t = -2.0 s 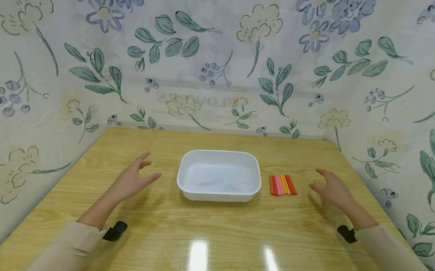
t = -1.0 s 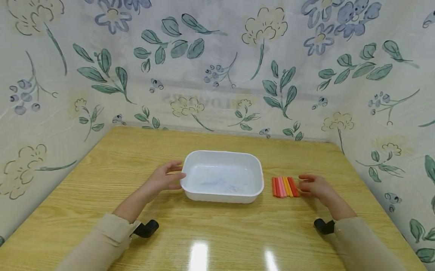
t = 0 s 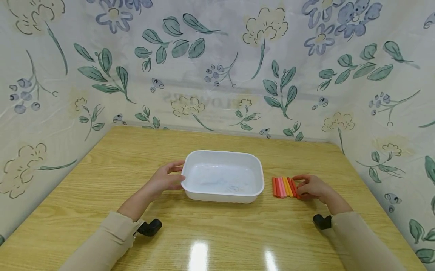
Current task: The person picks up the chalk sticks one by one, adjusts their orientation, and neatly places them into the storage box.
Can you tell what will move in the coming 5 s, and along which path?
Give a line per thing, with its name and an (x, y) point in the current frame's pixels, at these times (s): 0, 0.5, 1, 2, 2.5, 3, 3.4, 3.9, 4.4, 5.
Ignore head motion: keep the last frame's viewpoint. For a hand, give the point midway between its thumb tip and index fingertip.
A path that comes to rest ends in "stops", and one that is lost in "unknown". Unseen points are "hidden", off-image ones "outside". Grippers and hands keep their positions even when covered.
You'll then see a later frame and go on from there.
orange chalk stick: (296, 187) (299, 185) (292, 172) (261, 156) (244, 152) (228, 151) (216, 150) (204, 158) (199, 167) (198, 173)
right hand: (282, 185) (285, 180) (279, 168) (250, 151) (234, 148) (217, 148) (205, 149) (193, 158) (190, 169) (188, 175)

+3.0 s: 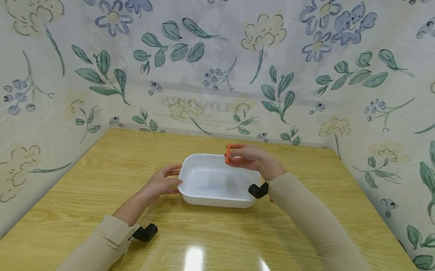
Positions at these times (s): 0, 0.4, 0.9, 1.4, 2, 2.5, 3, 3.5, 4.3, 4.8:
orange chalk stick: (228, 154) (216, 153) (204, 160) (198, 169) (198, 176) (207, 177) stops
right hand: (216, 151) (203, 152) (191, 161) (187, 172) (186, 178) (187, 175) (192, 158) (208, 153) (241, 155) (256, 160)

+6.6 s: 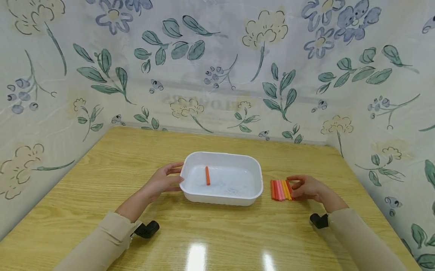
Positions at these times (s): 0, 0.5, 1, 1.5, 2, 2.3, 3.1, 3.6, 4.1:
red chalk stick: (290, 189) (294, 188) (288, 177) (276, 168) (262, 160) (253, 155) (228, 150) (217, 160) (214, 172)
right hand: (276, 186) (279, 184) (274, 173) (264, 163) (251, 155) (242, 150) (217, 148) (206, 159) (202, 170)

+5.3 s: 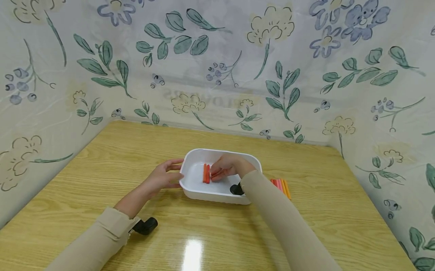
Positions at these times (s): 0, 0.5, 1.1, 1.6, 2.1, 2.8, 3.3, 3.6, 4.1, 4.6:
right hand: (199, 171) (207, 158) (227, 150) (247, 156) (262, 166) (274, 178) (274, 185) (274, 186) (276, 184) (276, 175)

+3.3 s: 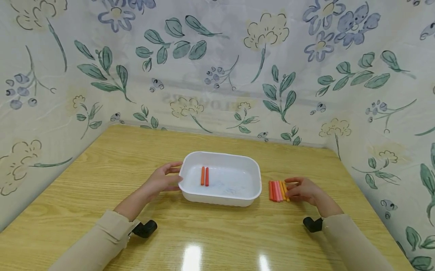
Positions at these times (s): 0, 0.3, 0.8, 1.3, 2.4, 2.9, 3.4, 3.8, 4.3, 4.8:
yellow chalk stick: (285, 190) (285, 190) (289, 190) (287, 182) (270, 163) (257, 156) (244, 151) (233, 149) (221, 153) (215, 161)
right hand: (272, 187) (272, 188) (274, 186) (274, 177) (259, 159) (247, 151) (234, 147) (222, 146) (210, 151) (204, 160)

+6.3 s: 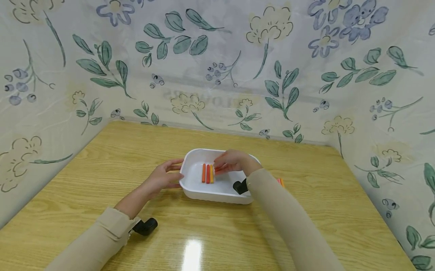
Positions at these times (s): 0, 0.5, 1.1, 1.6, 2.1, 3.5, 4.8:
yellow chalk stick: (282, 182) (282, 182) (282, 182) (282, 182) (282, 182) (284, 187) (277, 171)
right hand: (203, 164) (208, 153) (222, 151) (238, 154) (258, 161) (271, 184) (267, 165)

